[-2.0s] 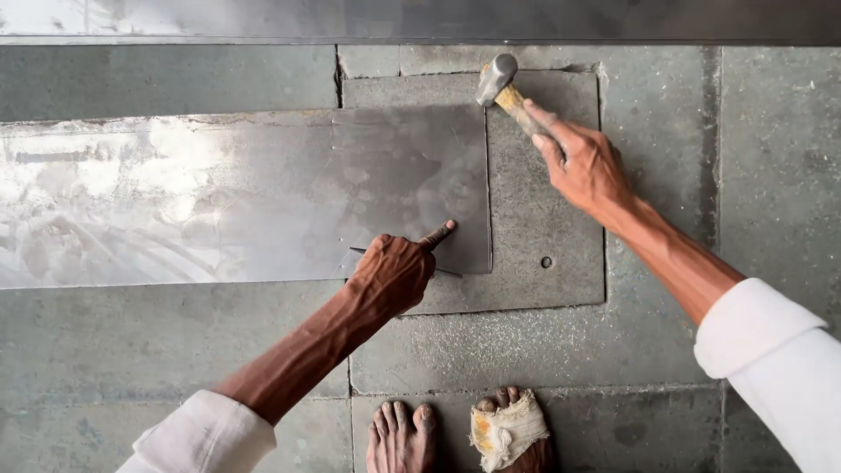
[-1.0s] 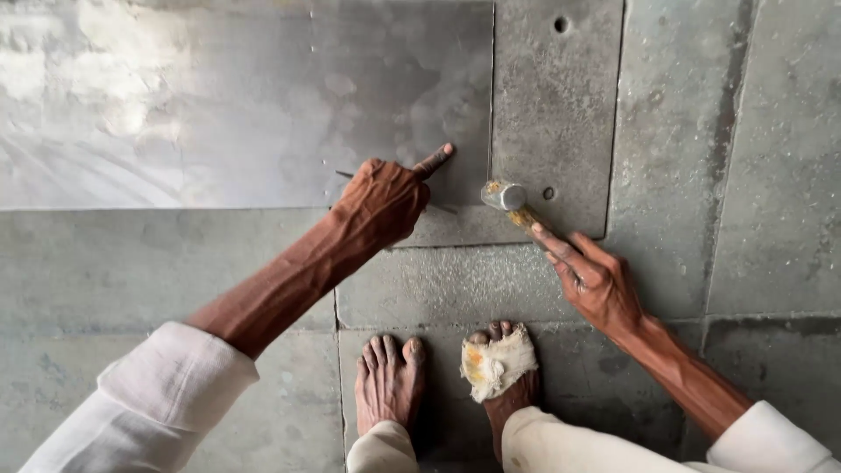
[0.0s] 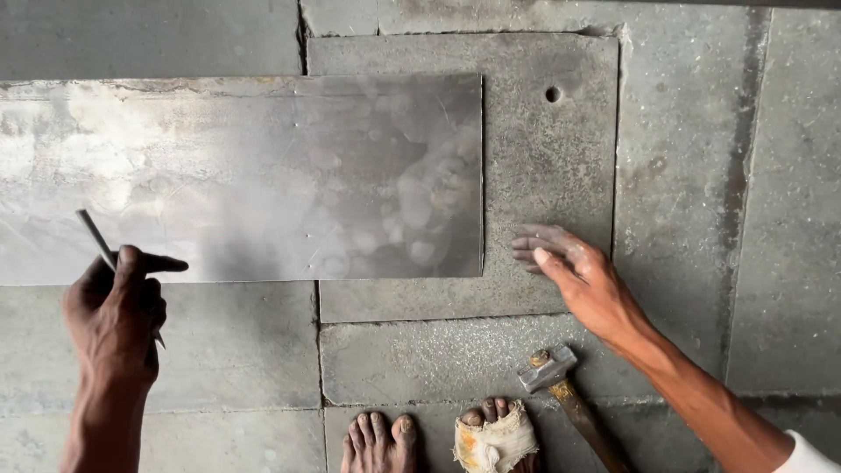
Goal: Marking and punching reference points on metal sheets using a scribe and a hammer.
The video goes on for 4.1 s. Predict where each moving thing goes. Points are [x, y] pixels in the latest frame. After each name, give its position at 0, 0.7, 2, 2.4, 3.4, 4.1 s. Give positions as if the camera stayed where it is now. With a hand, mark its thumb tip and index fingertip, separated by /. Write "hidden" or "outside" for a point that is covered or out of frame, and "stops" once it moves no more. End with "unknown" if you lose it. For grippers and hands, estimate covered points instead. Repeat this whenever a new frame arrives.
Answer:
thin pointed steel punch: [118, 272] [156, 329] [187, 304] [264, 287] [247, 273] [250, 274]
long steel sheet with scribed marks: [242, 180] [225, 187] [221, 187] [300, 192] [304, 161] [302, 158]
left hand: [135, 250]/[158, 269] [158, 303]/[165, 304] [191, 272]/[202, 281] [263, 272]/[276, 283] [245, 257]/[254, 262] [250, 252]/[262, 263]
right hand: [539, 258]/[525, 235] [520, 292]/[499, 276] [505, 269]/[503, 248] [604, 241]/[599, 227] [530, 315]/[575, 260] [531, 310]/[576, 254]

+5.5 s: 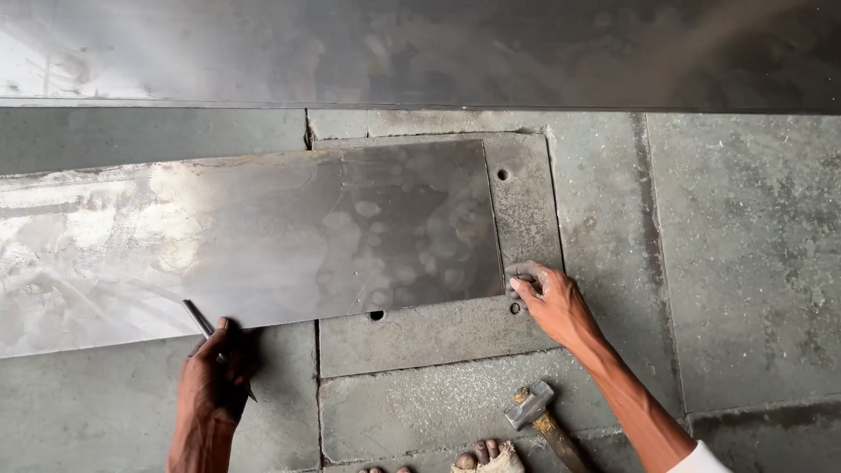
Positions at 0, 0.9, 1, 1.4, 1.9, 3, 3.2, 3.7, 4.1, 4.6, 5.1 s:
thin pointed steel punch: [219, 349] [219, 350] [219, 349] [199, 323] [197, 321] [202, 344] [161, 364] [60, 402] [180, 337] [158, 352] [174, 328]
long steel sheet with scribed marks: [252, 242] [265, 243] [264, 241] [287, 233] [279, 237] [240, 236] [178, 253] [87, 252] [112, 259] [87, 261] [68, 272]
left hand: [221, 323]/[227, 334] [218, 325]/[225, 335] [219, 325]/[226, 336] [230, 323]/[228, 308] [219, 317]/[224, 308] [202, 317]/[205, 336] [159, 332]/[167, 349] [67, 369]/[96, 365] [183, 313]/[207, 313] [159, 325]/[186, 322] [203, 324]/[203, 304]
right hand: [516, 284]/[510, 273] [500, 254]/[509, 258] [499, 255]/[507, 258] [504, 249]/[515, 254] [504, 259]/[515, 265] [503, 279]/[514, 266] [474, 285]/[474, 284] [402, 285]/[409, 287] [401, 279]/[408, 278] [405, 275]/[411, 279] [406, 283]/[412, 285]

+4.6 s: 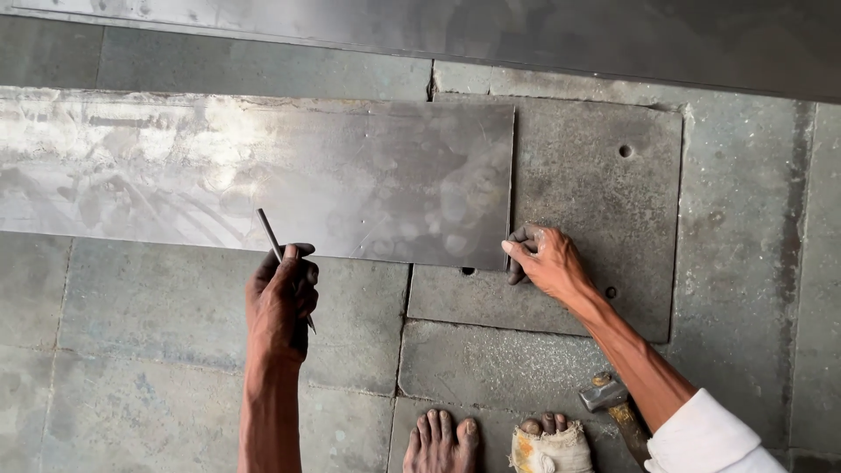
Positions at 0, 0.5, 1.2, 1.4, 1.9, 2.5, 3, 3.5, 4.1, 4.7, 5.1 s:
small hammer with wooden handle: [619, 413] [619, 413] [619, 413] [631, 422] [798, 389] [613, 333] [578, 398] [578, 398] [578, 398] [589, 381] outside
thin pointed steel punch: [286, 269] [303, 251] [431, 236] [441, 242] [498, 276] [485, 280] [493, 258] [296, 255] [414, 239] [443, 242] [473, 240]
long steel sheet with scribed marks: [256, 175] [246, 181] [222, 231] [222, 231] [222, 231] [222, 231] [222, 231] [262, 187] [308, 188] [293, 196] [293, 196]
left hand: [290, 246]/[310, 248] [326, 252]/[327, 235] [441, 237]/[444, 243] [452, 247]/[454, 250] [475, 283]/[488, 278] [485, 293]/[491, 278] [494, 270]/[485, 273] [273, 241]/[303, 242] [408, 229]/[424, 230] [444, 238]/[459, 229] [487, 249]/[492, 246]
right hand: [507, 244]/[512, 249] [506, 251]/[512, 255] [646, 402]/[676, 374] outside/[675, 440] [728, 366]/[740, 370] [628, 406]/[639, 380] [622, 316]/[618, 310] [506, 247]/[510, 262] [588, 252]/[607, 245] [619, 459]/[634, 427] outside/[838, 371]

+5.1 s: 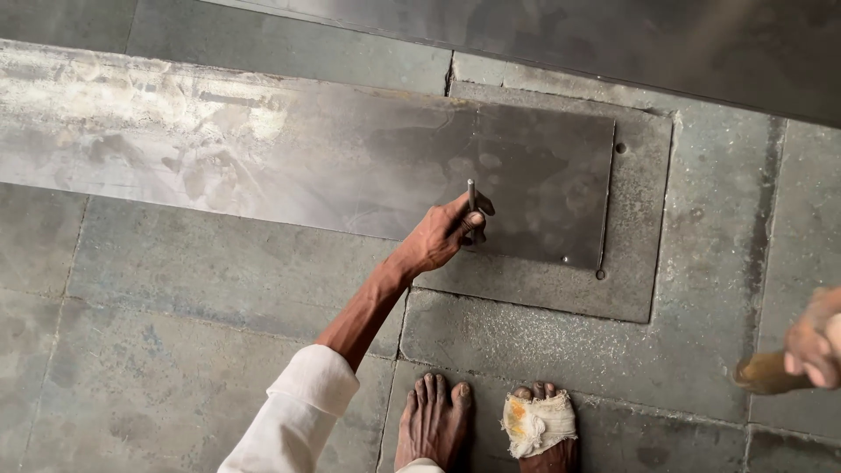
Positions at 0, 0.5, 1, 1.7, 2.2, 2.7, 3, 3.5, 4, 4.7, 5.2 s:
small hammer with wooden handle: [802, 361] [795, 320] [594, 388] [594, 388] [594, 388] [594, 388] [601, 370] [561, 288] [583, 345] [576, 386] [576, 386]
thin pointed steel punch: [472, 206] [494, 232] [447, 220] [313, 191] [428, 203] [438, 209] [474, 220] [490, 254] [481, 245] [548, 161] [405, 221]
long steel sheet with scribed marks: [306, 152] [306, 152] [306, 152] [370, 166] [370, 163] [350, 174] [350, 174] [350, 174] [350, 174] [388, 193] [404, 186]
left hand: [484, 214]/[488, 214] [493, 247]/[488, 242] [474, 227]/[469, 236] [314, 171]/[333, 181] [430, 196]/[444, 193] [444, 204]/[458, 197] [477, 226]/[475, 223] [493, 261]/[489, 251] [476, 259]/[481, 246] [560, 157]/[551, 165] [406, 211]/[418, 214]
right hand: [784, 353]/[783, 333] [701, 311]/[703, 283] [643, 381]/[652, 363] [667, 240]/[676, 239] [672, 244]/[687, 247] [618, 441]/[637, 408] [634, 431]/[650, 404] [650, 334]/[639, 319] [607, 406]/[619, 371] [607, 281]/[593, 284] [616, 264]/[609, 273]

